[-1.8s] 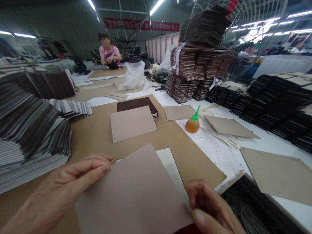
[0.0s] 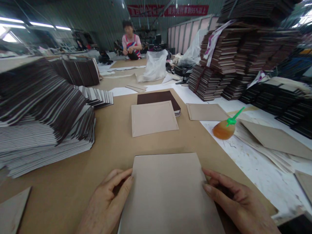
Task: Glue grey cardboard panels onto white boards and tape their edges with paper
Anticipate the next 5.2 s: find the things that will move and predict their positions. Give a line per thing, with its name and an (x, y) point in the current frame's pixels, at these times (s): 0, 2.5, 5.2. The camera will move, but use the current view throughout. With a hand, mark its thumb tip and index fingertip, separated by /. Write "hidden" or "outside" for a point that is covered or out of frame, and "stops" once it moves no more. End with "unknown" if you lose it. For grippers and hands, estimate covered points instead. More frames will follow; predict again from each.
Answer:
right hand: (205, 184)/(199, 170) (202, 183)/(196, 174) (217, 135)/(225, 129)

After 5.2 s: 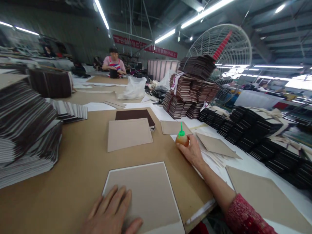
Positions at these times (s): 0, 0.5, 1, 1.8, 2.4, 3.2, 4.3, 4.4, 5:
amber glue bottle with green nozzle: (182, 140) (148, 164) (135, 164) (123, 163) (123, 160) (125, 160) (122, 161) (122, 161) (148, 157)
right hand: (180, 143)/(185, 138) (151, 174)/(151, 161) (134, 170)/(132, 163) (123, 160)/(123, 160) (122, 157)/(122, 157) (122, 156)/(123, 156) (122, 157)/(121, 157) (123, 157)/(121, 157) (148, 154)/(146, 155)

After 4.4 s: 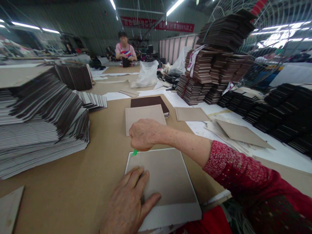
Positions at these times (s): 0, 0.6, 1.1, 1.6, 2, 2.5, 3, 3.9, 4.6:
amber glue bottle with green nozzle: (138, 146) (163, 143) (186, 141) (189, 141) (165, 144) (150, 145) (179, 142) (187, 144) (169, 144)
right hand: (139, 142)/(138, 142) (163, 140)/(161, 141) (184, 141)/(182, 141) (187, 141)/(185, 140) (163, 144)/(162, 143) (154, 145)/(150, 146) (177, 142)/(176, 142) (186, 143)/(182, 143) (168, 144)/(166, 143)

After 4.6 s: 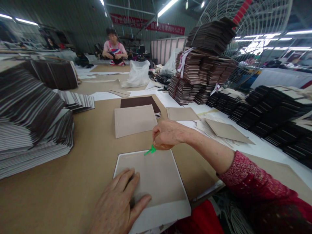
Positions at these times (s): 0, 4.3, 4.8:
amber glue bottle with green nozzle: (159, 144) (167, 126) (167, 126)
white paper strip: hidden (207, 154) (197, 161)
left hand: (145, 197)/(139, 176) (163, 193)/(167, 170) (177, 152)/(179, 151)
right hand: (158, 144)/(157, 143) (214, 159)/(217, 163) (224, 157)/(221, 161)

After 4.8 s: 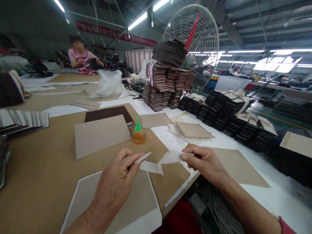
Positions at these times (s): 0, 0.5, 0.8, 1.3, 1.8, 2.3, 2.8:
white paper strip: (160, 165) (147, 140) (141, 152) (115, 158) (107, 180) (99, 203) (108, 183)
left hand: (140, 160)/(144, 158) (129, 142)/(143, 142) (124, 144)/(124, 157) (111, 153)/(114, 170) unknown
right hand: (181, 156)/(181, 159) (147, 175)/(150, 180) (127, 205)/(115, 207) (130, 162)/(130, 154) (89, 214)/(95, 163) (126, 184)/(132, 192) (135, 166)/(136, 171)

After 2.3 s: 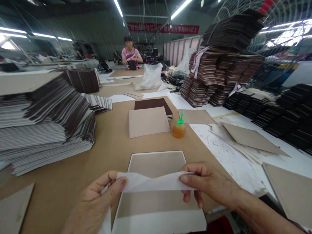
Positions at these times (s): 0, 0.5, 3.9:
white paper strip: (155, 183) (155, 167) (158, 158)
left hand: (128, 177)/(124, 179) (130, 166)/(130, 171) (137, 163)/(135, 163)
right hand: (180, 177)/(181, 186) (179, 161)/(180, 166) (191, 156)/(183, 155)

